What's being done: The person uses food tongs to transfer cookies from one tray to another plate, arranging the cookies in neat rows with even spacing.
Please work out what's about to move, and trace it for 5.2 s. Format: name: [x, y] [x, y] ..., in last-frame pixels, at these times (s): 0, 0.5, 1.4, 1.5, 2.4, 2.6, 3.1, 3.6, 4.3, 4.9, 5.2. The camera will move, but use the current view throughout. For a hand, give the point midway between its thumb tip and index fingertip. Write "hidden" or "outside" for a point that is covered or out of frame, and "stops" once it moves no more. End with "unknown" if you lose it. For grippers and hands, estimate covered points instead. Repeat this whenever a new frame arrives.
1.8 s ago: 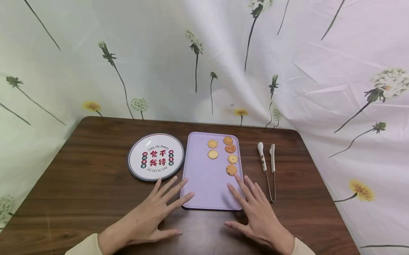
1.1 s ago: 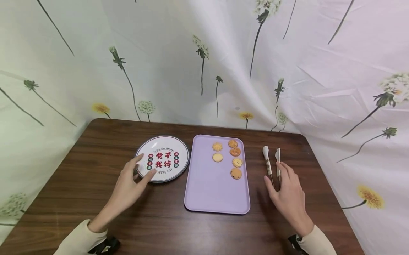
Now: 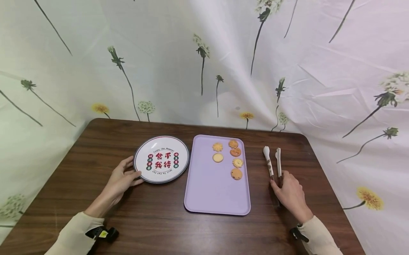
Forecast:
white-tipped food tongs: [275, 174] [275, 172] [258, 174] [258, 177] [257, 184] [257, 184] [257, 186] [251, 180] [246, 179] [241, 171] [230, 169]
golden cookie with dark specks: [236, 174] [236, 174] [236, 174] [236, 174] [236, 174] [236, 174] [236, 173] [231, 169] [227, 169] [222, 162] [209, 159]
right hand: [268, 179] [269, 176] [258, 181] [257, 183] [256, 189] [257, 189] [257, 189] [251, 184] [246, 184] [241, 177] [230, 171]

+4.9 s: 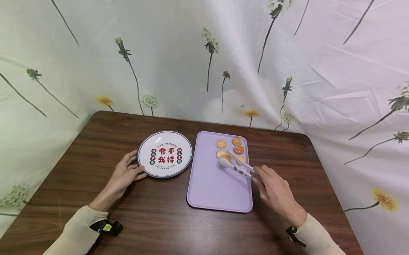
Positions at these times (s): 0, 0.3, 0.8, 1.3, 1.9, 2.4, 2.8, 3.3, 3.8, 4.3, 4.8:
white-tipped food tongs: [246, 169] [236, 165] [212, 153] [189, 152] [176, 148] [174, 149] [174, 150] [184, 144] [214, 143] [234, 150] [239, 159]
golden cookie with dark specks: [226, 159] [213, 155] [191, 144] [169, 146] [157, 144] stops
right hand: [245, 174] [233, 168] [209, 156] [188, 155] [174, 151] [172, 151] [170, 151] [183, 147] [211, 148] [230, 155] [237, 164]

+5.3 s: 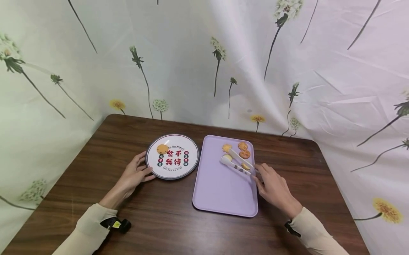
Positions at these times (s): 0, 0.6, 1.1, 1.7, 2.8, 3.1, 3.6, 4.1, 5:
white-tipped food tongs: [245, 166] [244, 166] [245, 166] [244, 165] [219, 154] [208, 154] [198, 155] [195, 155] [207, 154]
pale round cookie: [227, 159] [227, 159] [227, 158] [226, 156] [198, 143] [188, 145] [178, 147] [176, 148] [174, 150]
right hand: [244, 172] [244, 171] [244, 172] [243, 171] [216, 157] [204, 157] [195, 158] [192, 157] [203, 158]

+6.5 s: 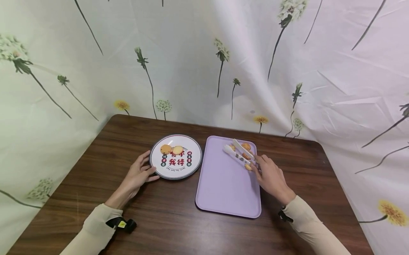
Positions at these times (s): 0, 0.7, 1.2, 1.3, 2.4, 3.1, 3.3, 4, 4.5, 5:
white-tipped food tongs: [246, 157] [247, 157] [246, 158] [246, 158] [245, 159] [243, 157] [243, 157] [238, 155] stops

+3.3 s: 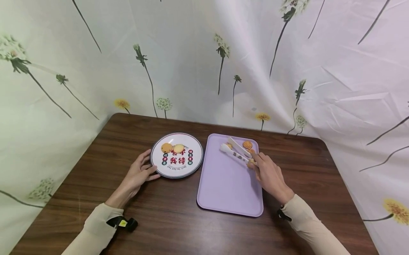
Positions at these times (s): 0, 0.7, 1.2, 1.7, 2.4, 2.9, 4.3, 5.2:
white-tipped food tongs: [244, 155] [240, 154] [240, 154] [239, 155] [240, 153] [240, 151] [240, 158] [227, 150]
yellow flower-shaped cookie: [229, 146] [225, 146] [224, 146] [224, 147] [226, 146] [225, 145] [225, 149] [208, 141]
right hand: [241, 158] [237, 158] [238, 157] [237, 158] [238, 156] [238, 155] [238, 161] [223, 153]

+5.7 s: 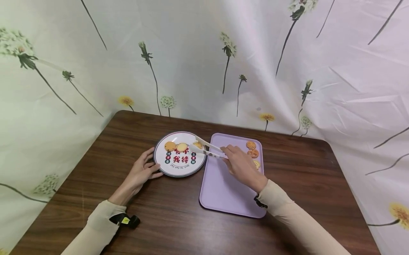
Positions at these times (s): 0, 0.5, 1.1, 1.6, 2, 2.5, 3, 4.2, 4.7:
white-tipped food tongs: [216, 152] [212, 152] [237, 150] [260, 162] [267, 167] [273, 172] [272, 172] [244, 159] [219, 157]
yellow swirl cookie: [256, 165] [256, 165] [256, 165] [256, 165] [256, 165] [256, 165] [256, 163] [223, 149] [199, 151]
right hand: [213, 154] [209, 154] [235, 154] [259, 167] [267, 172] [273, 175] [271, 177] [240, 162] [217, 161]

